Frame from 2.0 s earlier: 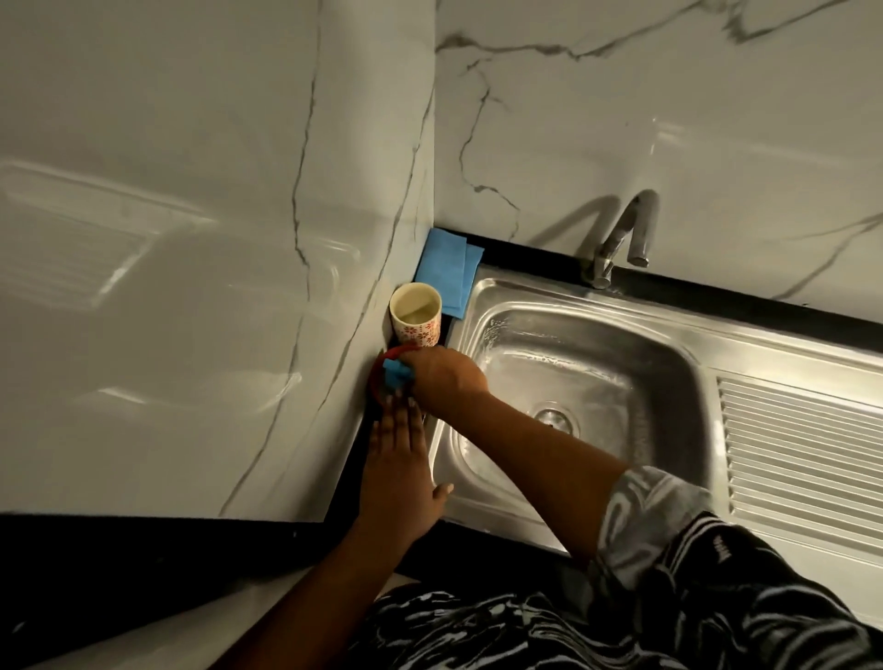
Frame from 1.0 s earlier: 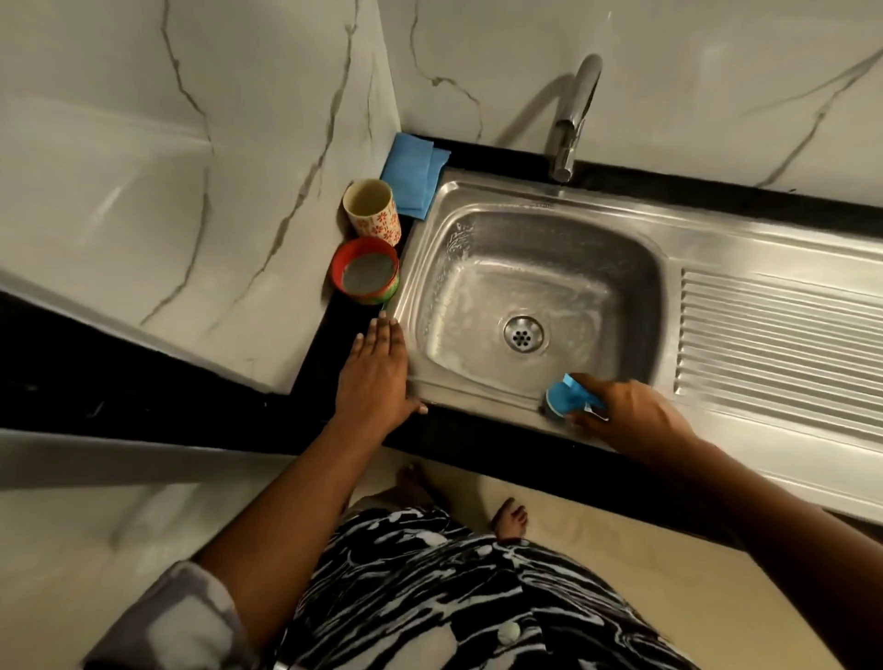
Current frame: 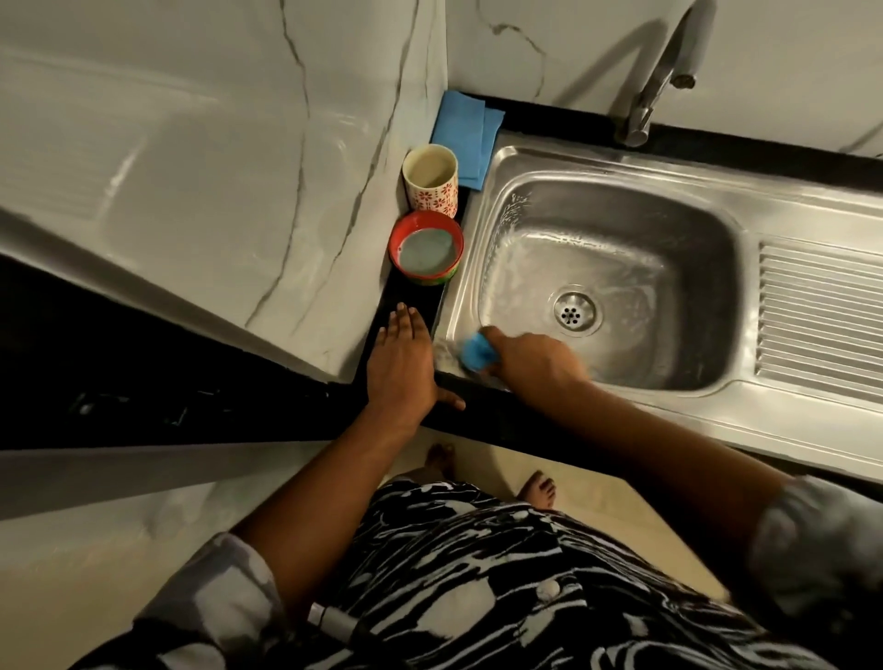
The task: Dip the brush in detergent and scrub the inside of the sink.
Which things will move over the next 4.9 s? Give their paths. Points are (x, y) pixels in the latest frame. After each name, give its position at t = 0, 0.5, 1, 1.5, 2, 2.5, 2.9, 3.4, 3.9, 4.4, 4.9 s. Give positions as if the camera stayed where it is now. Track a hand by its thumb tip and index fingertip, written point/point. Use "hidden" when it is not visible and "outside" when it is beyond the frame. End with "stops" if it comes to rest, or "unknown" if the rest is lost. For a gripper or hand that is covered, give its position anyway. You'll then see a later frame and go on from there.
blue scrub brush: (480, 352) (532, 359) (553, 363) (568, 368) (500, 356) (462, 351) (547, 372) (702, 404) (713, 396) (646, 385) (690, 398)
left hand: (472, 407)/(408, 304) (473, 410)/(420, 301) (473, 414)/(428, 300) (473, 410)/(409, 311) (471, 410)/(403, 311) (471, 410)/(404, 310) (471, 410)/(416, 307) (519, 435)/(485, 316) (580, 459)/(525, 335) (621, 475)/(569, 343) (669, 485)/(617, 349)
right hand: (486, 364)/(485, 328) (537, 367)/(540, 334) (563, 373)/(562, 340) (569, 384)/(574, 347) (501, 375)/(508, 335) (464, 369)/(467, 327) (547, 388)/(557, 351) (699, 424)/(720, 390) (714, 413)/(721, 389) (651, 404)/(645, 368) (697, 416)/(702, 379)

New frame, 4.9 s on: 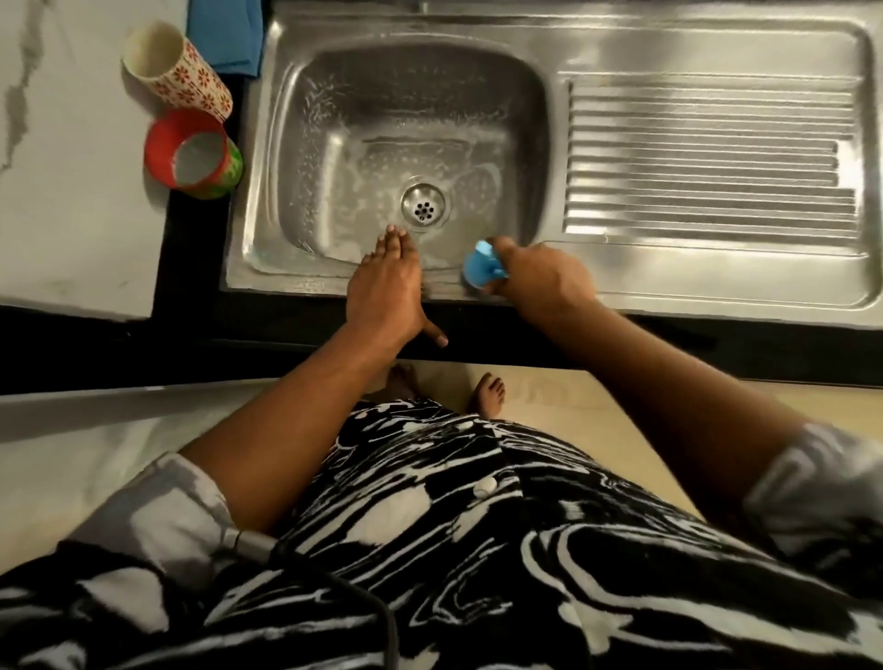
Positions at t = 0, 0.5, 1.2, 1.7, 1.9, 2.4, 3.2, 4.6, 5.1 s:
blue scrub brush: (484, 267) (588, 274) (512, 256) (553, 245) (489, 242) (482, 259) (241, 231) (230, 215) (227, 210)
left hand: (454, 355)/(396, 228) (472, 353)/(410, 239) (473, 359)/(431, 225) (474, 356)/(412, 236) (471, 350)/(396, 242) (314, 344)/(193, 268) (248, 334)/(169, 233) (224, 317)/(158, 217) (226, 318)/(157, 220)
right hand: (489, 283)/(496, 245) (592, 290)/(602, 252) (519, 273)/(523, 234) (559, 258)/(570, 231) (496, 259)/(500, 226) (482, 279)/(485, 239) (260, 239)/(251, 201) (243, 232)/(244, 195) (245, 229)/(241, 193)

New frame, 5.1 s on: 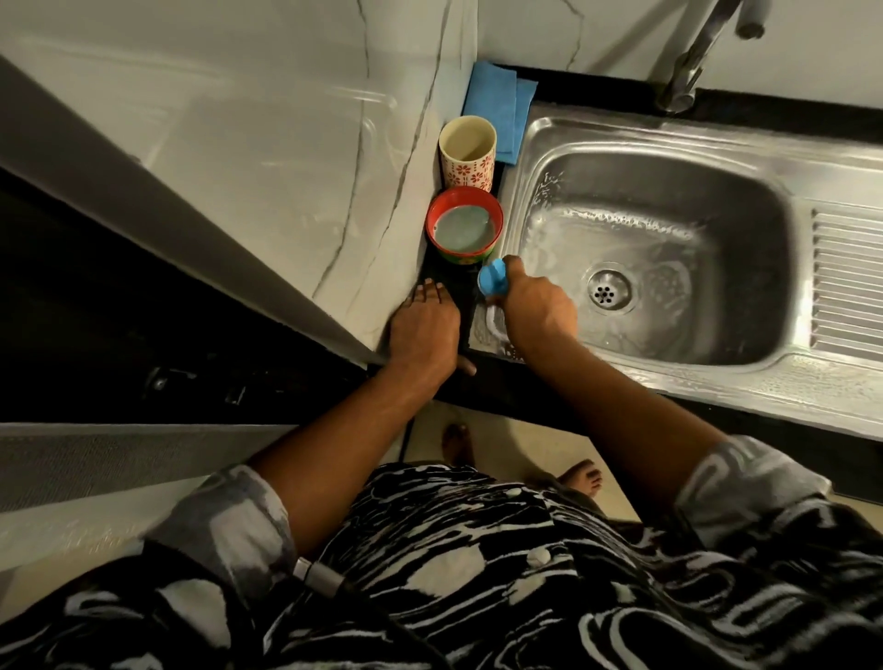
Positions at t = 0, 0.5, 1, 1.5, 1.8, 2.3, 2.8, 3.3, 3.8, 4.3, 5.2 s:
blue scrub brush: (494, 279) (489, 287) (490, 300) (496, 298) (534, 330) (538, 333) (497, 324) (806, 386) (807, 382) (742, 366) outside
left hand: (480, 380)/(434, 279) (480, 380)/(434, 281) (480, 380)/(435, 277) (480, 382)/(433, 278) (482, 385)/(432, 276) (476, 367)/(432, 278) (472, 354)/(444, 290) (606, 397)/(549, 295) (646, 420)/(620, 310) (746, 439)/(682, 322) (739, 458)/(708, 324)
right hand: (507, 299)/(512, 266) (507, 306)/(509, 272) (508, 318)/(510, 285) (505, 313)/(512, 281) (546, 342)/(542, 307) (549, 345)/(542, 307) (514, 343)/(507, 305) (810, 409)/(819, 368) (826, 398)/(821, 358) (764, 377)/(751, 343) outside

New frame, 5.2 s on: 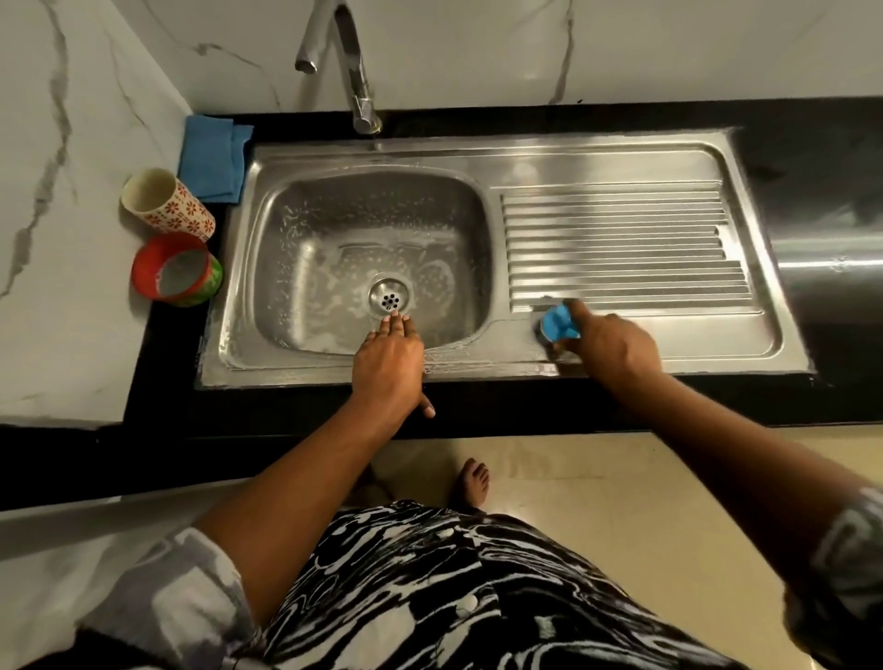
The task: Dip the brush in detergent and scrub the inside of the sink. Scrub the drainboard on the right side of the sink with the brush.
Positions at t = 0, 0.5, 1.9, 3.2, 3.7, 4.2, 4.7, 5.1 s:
blue scrub brush: (559, 326) (606, 343) (311, 324) (248, 222) (700, 325) (577, 348) (609, 342) (772, 338)
left hand: (438, 426)/(398, 313) (422, 398)/(412, 301) (250, 387)/(153, 323) (267, 351)/(201, 276) (567, 402)/(537, 300) (559, 403)/(528, 287) (568, 410)/(528, 286) (567, 412)/(520, 295)
right hand: (567, 336)/(571, 303) (614, 358)/(617, 328) (301, 343)/(314, 304) (236, 225)/(252, 226) (689, 331)/(693, 324) (595, 365)/(593, 342) (626, 354)/(628, 337) (794, 347)/(795, 347)

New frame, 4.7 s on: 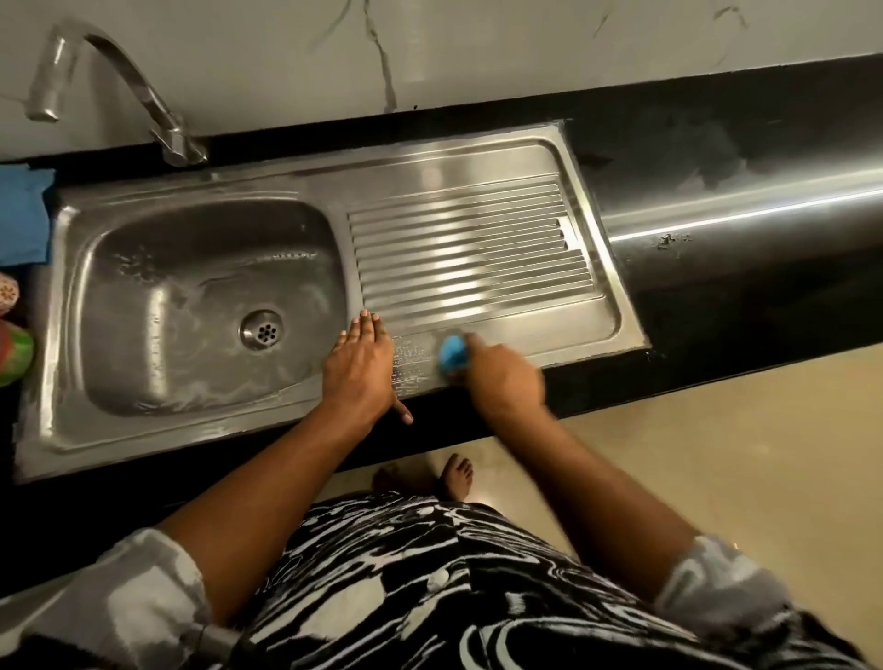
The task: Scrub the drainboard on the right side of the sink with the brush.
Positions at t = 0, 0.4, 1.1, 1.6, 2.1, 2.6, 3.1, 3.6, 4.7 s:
blue scrub brush: (454, 354) (600, 325) (570, 330) (581, 316) (493, 318) (404, 332) (433, 317) (528, 308) (428, 314)
left hand: (421, 430)/(369, 310) (418, 432)/(360, 321) (419, 424)/(376, 311) (427, 429)/(359, 318) (410, 418)/(365, 313) (425, 428)/(351, 318) (428, 426)/(344, 318) (428, 422)/(331, 328) (429, 415)/(320, 342)
right hand: (469, 365)/(474, 346) (616, 332)/(622, 330) (562, 346)/(583, 327) (592, 327)/(595, 305) (502, 332)/(500, 299) (424, 346)/(413, 315) (441, 329)/(439, 300) (536, 320)/(537, 292) (441, 323)/(431, 296)

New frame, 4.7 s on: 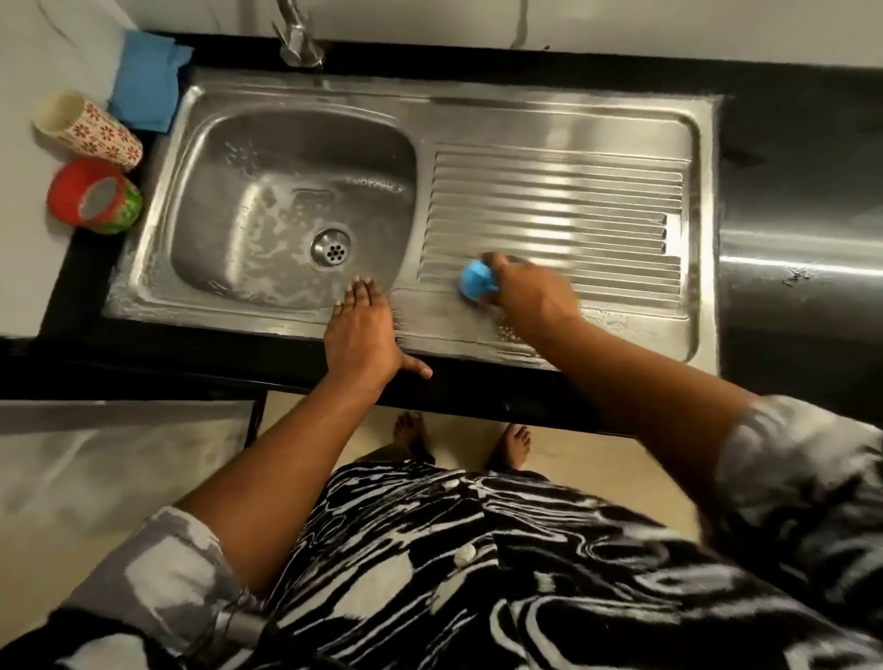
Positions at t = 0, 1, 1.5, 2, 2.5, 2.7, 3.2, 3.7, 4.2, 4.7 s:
blue scrub brush: (479, 279) (640, 310) (673, 318) (672, 355) (669, 354) (673, 323) (683, 351) (689, 351) (685, 341) (708, 374)
left hand: (443, 380)/(363, 275) (596, 419)/(539, 289) (595, 425)/(546, 285) (597, 430)/(543, 285) (595, 432)/(545, 284) stops
right hand: (489, 293)/(488, 261) (663, 314)/(662, 299) (701, 322)/(700, 313) (703, 359)/(700, 339) (699, 357)/(707, 330) (706, 328)/(707, 306) (705, 358)/(708, 339) (686, 360)/(706, 341) (675, 336)/(712, 336) (726, 390)/(747, 373)

